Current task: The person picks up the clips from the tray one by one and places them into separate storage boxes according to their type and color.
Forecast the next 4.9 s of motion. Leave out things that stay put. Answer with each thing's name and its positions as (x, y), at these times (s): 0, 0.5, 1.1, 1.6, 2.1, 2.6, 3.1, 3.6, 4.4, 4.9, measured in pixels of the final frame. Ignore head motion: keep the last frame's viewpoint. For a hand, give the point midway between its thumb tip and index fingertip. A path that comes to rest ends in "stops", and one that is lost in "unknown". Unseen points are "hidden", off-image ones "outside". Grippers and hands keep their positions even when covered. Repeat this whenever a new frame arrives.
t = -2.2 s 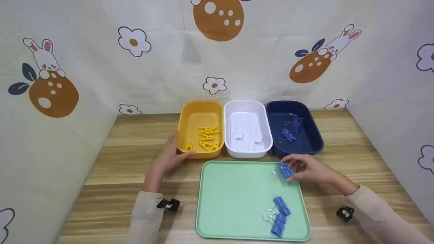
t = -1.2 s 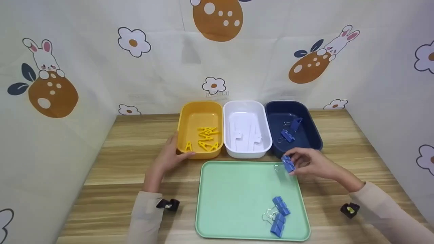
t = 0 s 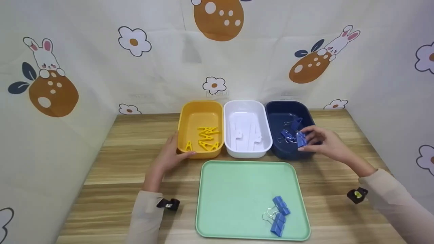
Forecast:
blue binder clip: (300, 139) (304, 131) (306, 124) (308, 120) (299, 145) stops
right hand: (298, 144) (301, 134) (303, 127) (303, 124) (303, 120) (303, 126) (300, 136) (295, 147) (292, 164) (285, 181)

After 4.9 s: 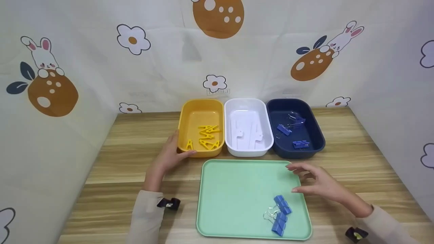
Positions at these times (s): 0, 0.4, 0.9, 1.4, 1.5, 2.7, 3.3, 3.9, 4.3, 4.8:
blue binder clip: (282, 205) (282, 205) (282, 205) (282, 205) (282, 205) (284, 189) (287, 178) (293, 163) (298, 150) (302, 139)
right hand: (287, 180) (283, 191) (280, 203) (280, 208) (280, 208) (281, 191) (284, 181) (291, 166) (297, 154) (300, 143)

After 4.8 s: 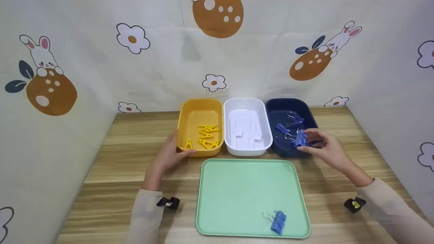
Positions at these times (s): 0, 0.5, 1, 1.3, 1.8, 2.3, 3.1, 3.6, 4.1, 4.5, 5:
blue binder clip: (301, 138) (304, 129) (305, 122) (305, 119) (306, 116) (290, 137) stops
right hand: (299, 142) (302, 133) (303, 127) (303, 123) (303, 119) (304, 118) (302, 128) (298, 140) (291, 153) (286, 164) (280, 182)

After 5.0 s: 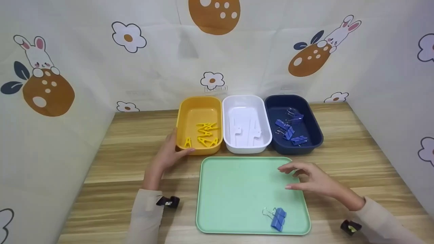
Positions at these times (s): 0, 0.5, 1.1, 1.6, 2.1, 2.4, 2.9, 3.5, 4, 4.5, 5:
blue binder clip: (279, 220) (279, 220) (278, 221) (277, 220) (273, 214) (275, 208) (280, 192) (286, 169) (292, 158) (295, 148) (296, 139)
right hand: (280, 179) (275, 198) (273, 214) (272, 212) (272, 208) (275, 201) (280, 185) (288, 163) (295, 153) (299, 143) (300, 133)

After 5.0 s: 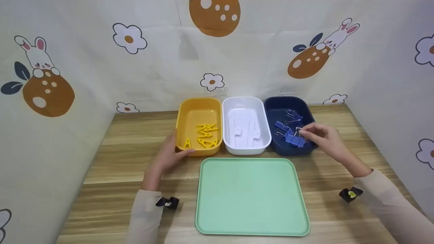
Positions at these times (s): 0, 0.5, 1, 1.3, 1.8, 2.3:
blue binder clip: (295, 140) (297, 132) (298, 127) (301, 125) (300, 133) (300, 133)
right hand: (299, 134) (299, 125) (302, 120) (305, 118) (306, 113) (311, 111)

